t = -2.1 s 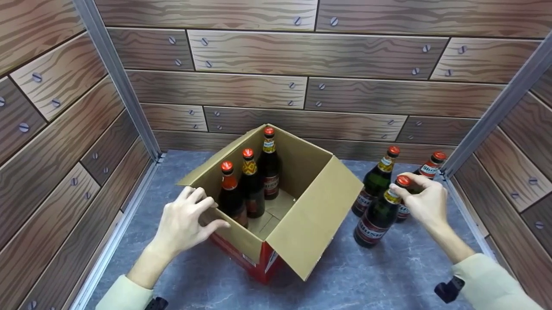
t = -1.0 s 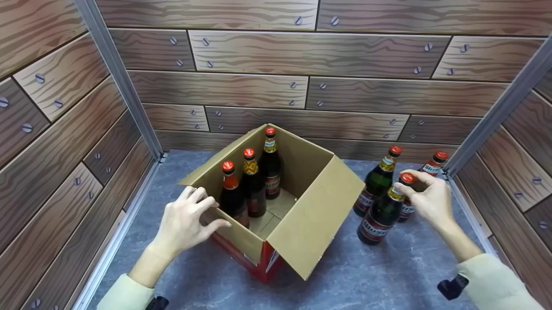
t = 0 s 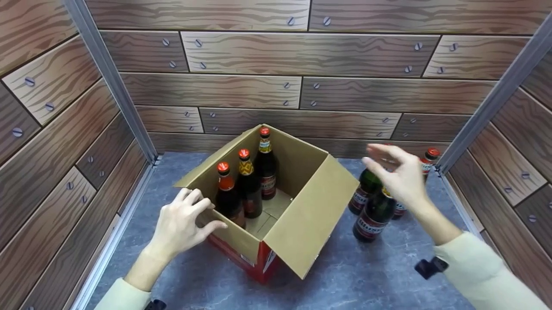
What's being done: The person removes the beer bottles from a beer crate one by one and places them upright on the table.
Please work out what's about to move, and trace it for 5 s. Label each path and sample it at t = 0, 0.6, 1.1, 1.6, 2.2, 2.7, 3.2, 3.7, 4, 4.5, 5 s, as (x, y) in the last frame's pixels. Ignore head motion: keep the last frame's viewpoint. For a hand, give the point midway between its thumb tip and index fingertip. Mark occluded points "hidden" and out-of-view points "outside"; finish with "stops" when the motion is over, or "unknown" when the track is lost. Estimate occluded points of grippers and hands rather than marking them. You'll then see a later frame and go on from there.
green beer bottle with orange-red neck label: (229, 201) (229, 201) (229, 201) (229, 201) (229, 202) (230, 205) (234, 205) (247, 204) (261, 195) (278, 177) (292, 156)
right hand: (371, 158) (290, 173) (254, 164) (238, 165) (229, 175) (231, 185) (237, 187) (250, 180) (267, 164) (289, 140) (308, 111)

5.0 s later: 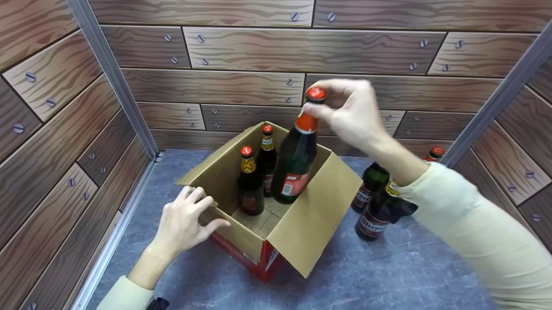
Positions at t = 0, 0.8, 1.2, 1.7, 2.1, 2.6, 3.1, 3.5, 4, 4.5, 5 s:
green beer bottle with orange-red neck label: (297, 154) (338, 138) (367, 165) (400, 199) (416, 224) (426, 229) (424, 222) (425, 220) stops
right hand: (313, 108) (366, 79) (397, 110) (435, 155) (450, 183) (455, 192) (454, 188) (452, 185) (450, 184) (453, 184) (451, 166)

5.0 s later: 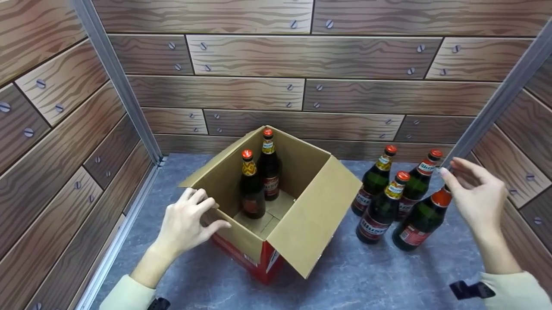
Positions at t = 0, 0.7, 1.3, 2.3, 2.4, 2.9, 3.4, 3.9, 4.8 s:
green beer bottle with yellow and red patterned neck label: (251, 188) (251, 188) (251, 188) (251, 188) (251, 188) (252, 188) (252, 190) (252, 191) (263, 198)
right hand: (449, 168) (351, 156) (295, 151) (261, 162) (260, 162) (255, 163) (254, 167) (255, 173) (269, 170)

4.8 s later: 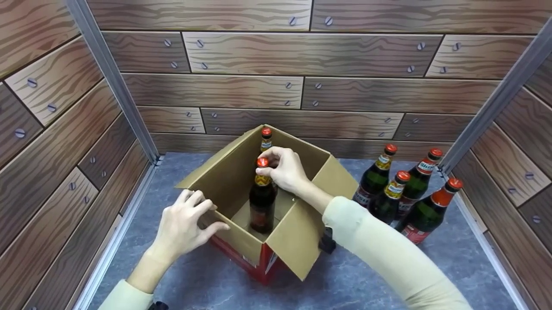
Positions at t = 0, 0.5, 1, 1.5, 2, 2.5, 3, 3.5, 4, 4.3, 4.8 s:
green beer bottle with yellow and red patterned neck label: (262, 199) (273, 200) (282, 188) (288, 176) (298, 157) (305, 142) (324, 138) (359, 161) (379, 197) (382, 219) (387, 241)
right hand: (267, 170) (279, 170) (292, 155) (301, 138) (315, 110) (325, 86) (344, 78) (387, 100) (412, 149) (413, 177) (412, 206)

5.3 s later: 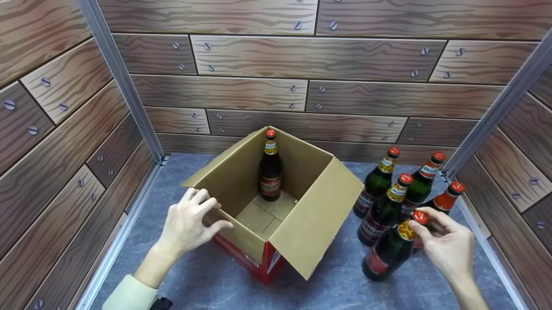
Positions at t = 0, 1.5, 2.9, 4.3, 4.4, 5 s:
green beer bottle with yellow and red patterned neck label: (391, 249) (406, 230) stops
right hand: (416, 217) (421, 202) (300, 144) (277, 142) (277, 141) (276, 151)

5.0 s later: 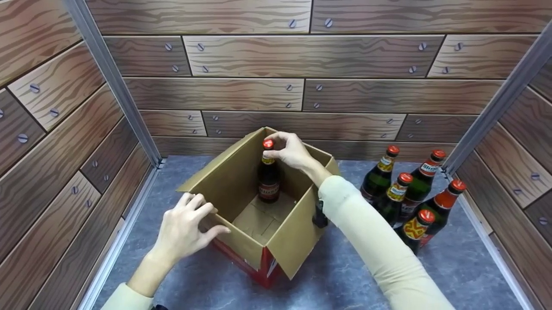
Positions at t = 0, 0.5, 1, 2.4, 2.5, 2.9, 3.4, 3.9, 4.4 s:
green beer bottle with yellow and white neck label: (269, 174) (271, 176) (271, 193) (292, 169) (294, 165) (306, 147) (326, 147) (361, 196) (398, 257)
right hand: (273, 153) (278, 155) (279, 159) (305, 125) (308, 120) (324, 97) (349, 86) (392, 139) (440, 213)

